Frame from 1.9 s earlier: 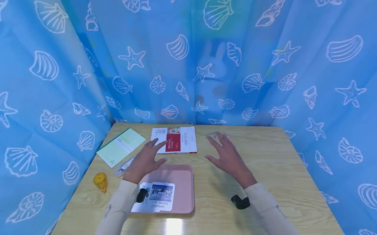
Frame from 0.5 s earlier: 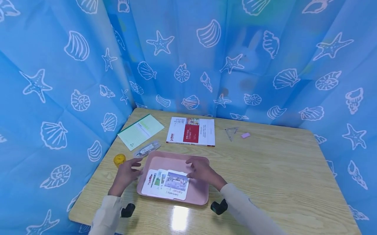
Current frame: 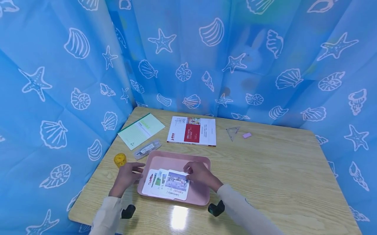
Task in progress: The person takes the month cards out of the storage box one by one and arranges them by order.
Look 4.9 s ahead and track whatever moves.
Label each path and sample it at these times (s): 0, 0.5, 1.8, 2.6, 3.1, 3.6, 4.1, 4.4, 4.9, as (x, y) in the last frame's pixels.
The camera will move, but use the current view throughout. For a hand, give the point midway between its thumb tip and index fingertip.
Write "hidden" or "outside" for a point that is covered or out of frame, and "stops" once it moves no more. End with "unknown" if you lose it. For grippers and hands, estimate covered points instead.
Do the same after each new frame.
January card with purple winter picture: (176, 185) (175, 185) (226, 151) (230, 171) (225, 171) stops
right hand: (188, 172) (188, 172) (240, 142) (239, 157) (233, 157) (232, 154) (211, 151) (196, 159) (185, 171)

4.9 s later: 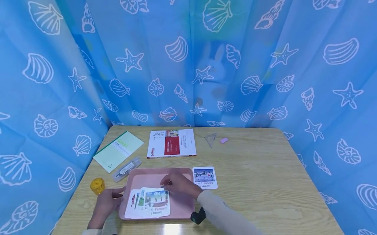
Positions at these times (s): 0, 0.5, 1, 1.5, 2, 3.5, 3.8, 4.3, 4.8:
February card with snowy roof picture: (156, 202) (154, 203) (155, 203) (161, 192) (206, 160) (227, 177) stops
right hand: (167, 183) (165, 186) (166, 186) (174, 174) (215, 147) (233, 163) (233, 164) (232, 163) (202, 150)

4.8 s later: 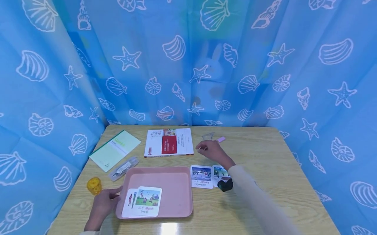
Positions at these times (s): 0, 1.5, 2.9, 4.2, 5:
March card with green field picture: (147, 201) (145, 201) (185, 172) (250, 176) (249, 177)
right hand: (200, 149) (158, 184) (196, 156) (255, 163) (252, 162)

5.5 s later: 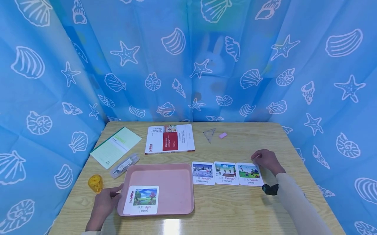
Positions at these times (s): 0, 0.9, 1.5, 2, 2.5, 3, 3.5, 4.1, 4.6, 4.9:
April card with rainbow landscape picture: (145, 200) (145, 200) (145, 200) (144, 200) (145, 200) (160, 177) (219, 157) (276, 170) (278, 175) (275, 174)
right hand: (253, 158) (192, 151) (160, 179) (154, 184) (154, 183) (171, 160) (227, 144) (281, 156) (281, 161) (276, 160)

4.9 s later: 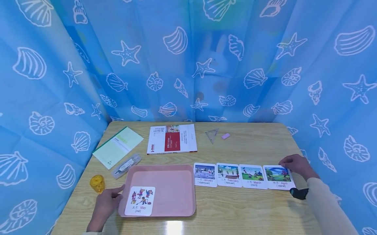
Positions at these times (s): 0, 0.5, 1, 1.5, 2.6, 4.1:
May card with cartoon children picture: (140, 201) (140, 201) (140, 201) (140, 201) (139, 201) (174, 175)
right hand: (280, 162) (277, 157) (250, 139) (205, 140) (153, 182) (182, 157)

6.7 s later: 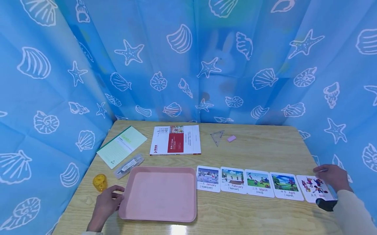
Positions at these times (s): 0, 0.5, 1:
left hand: (129, 191) (129, 191) (126, 183)

